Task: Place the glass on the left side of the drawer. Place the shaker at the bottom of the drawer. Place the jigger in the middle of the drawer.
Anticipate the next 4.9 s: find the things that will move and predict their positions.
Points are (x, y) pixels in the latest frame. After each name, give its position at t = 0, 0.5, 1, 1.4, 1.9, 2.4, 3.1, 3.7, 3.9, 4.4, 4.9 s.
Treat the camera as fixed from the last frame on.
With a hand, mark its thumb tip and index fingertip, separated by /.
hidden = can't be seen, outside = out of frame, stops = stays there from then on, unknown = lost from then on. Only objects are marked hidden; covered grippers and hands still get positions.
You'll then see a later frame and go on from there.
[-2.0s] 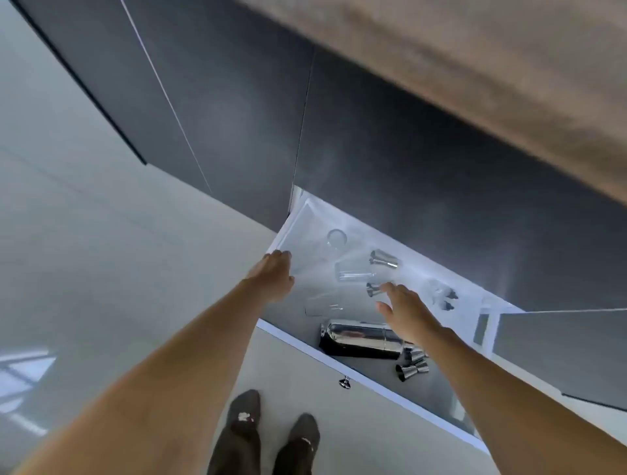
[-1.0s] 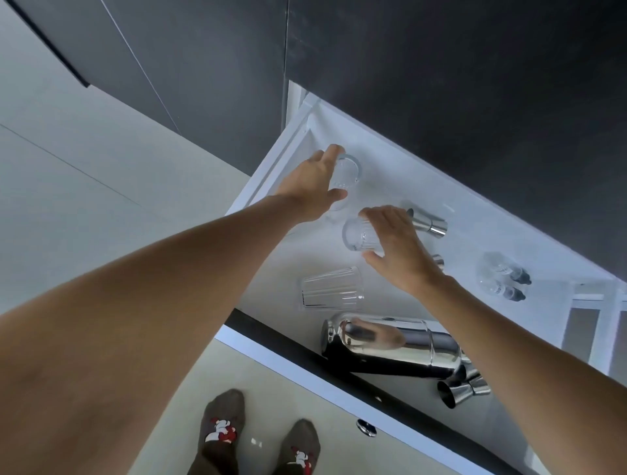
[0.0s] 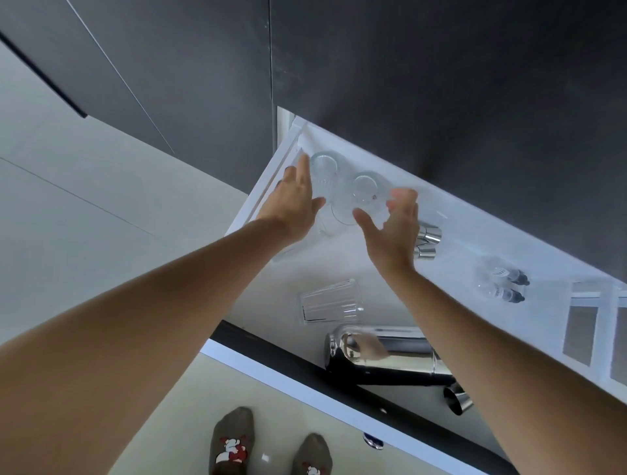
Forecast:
clear ribbed glass: (331, 302) (317, 305) (356, 255) (347, 236) (347, 228) stops
clear ribbed glass with sticker: (299, 245) (299, 245) (318, 226) (312, 221) (314, 208) (308, 209) stops
steel cocktail shaker: (394, 356) (394, 356) (394, 356) (394, 356) (394, 356) (408, 313) (299, 309) (294, 313) stops
steel jigger: (427, 233) (427, 233) (427, 233) (427, 233) (427, 233) (427, 233) (427, 233) (427, 233) (428, 235) (405, 242) (405, 220)
steel jigger: (424, 252) (424, 252) (424, 252) (424, 252) (424, 252) (424, 252) (424, 252) (424, 252) (425, 264) (435, 278) (446, 247)
left hand: (322, 194)/(305, 148) (288, 260)/(295, 213) (303, 234)/(301, 200) (304, 222)/(304, 192) (315, 225)/(313, 173) (380, 323)/(390, 283) (277, 312)/(292, 288) (402, 251)/(410, 241) (408, 236)/(427, 223) (403, 244)/(403, 229) (405, 233)/(402, 224)
right hand: (356, 210)/(386, 196) (319, 326)/(313, 285) (344, 274)/(361, 244) (336, 251)/(355, 224) (327, 246)/(364, 217) (437, 303)/(445, 290) (344, 351)/(351, 327) (417, 278)/(421, 258) (418, 265)/(413, 241) (442, 267)/(436, 260) (435, 253)/(444, 248)

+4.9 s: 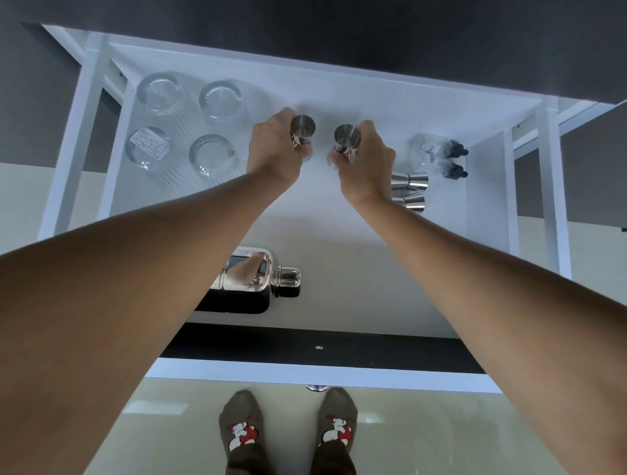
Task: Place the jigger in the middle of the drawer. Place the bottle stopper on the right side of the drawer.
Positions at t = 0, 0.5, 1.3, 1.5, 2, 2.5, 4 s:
steel jigger: (409, 181) (399, 184) (386, 188) (338, 177) (301, 170) stops
steel jigger: (410, 203) (413, 210) (418, 222) (387, 194) (342, 178) stops
clear bottle stopper with black tip: (446, 169) (446, 169) (446, 169) (446, 169) (446, 169) (456, 176) (453, 167)
left hand: (303, 145)/(297, 136) (298, 158)/(305, 112) (376, 196)/(376, 180) (337, 187)/(330, 177) (302, 186)/(292, 155) (407, 167)/(436, 139) (375, 230)/(356, 191)
right hand: (344, 155)/(351, 144) (386, 161)/(388, 144) (422, 213)/(443, 193) (382, 199)/(388, 182) (377, 194)/(373, 158) (456, 206)/(440, 198) (446, 236)/(460, 222)

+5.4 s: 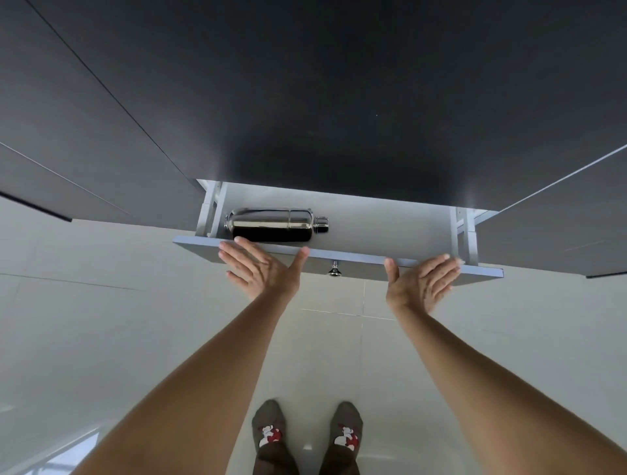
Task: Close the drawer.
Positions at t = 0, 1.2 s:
white drawer with dark front: (338, 233) (341, 205)
left hand: (306, 245)/(237, 238) (278, 205)/(232, 184)
right hand: (390, 256)/(448, 258) (409, 219)/(463, 207)

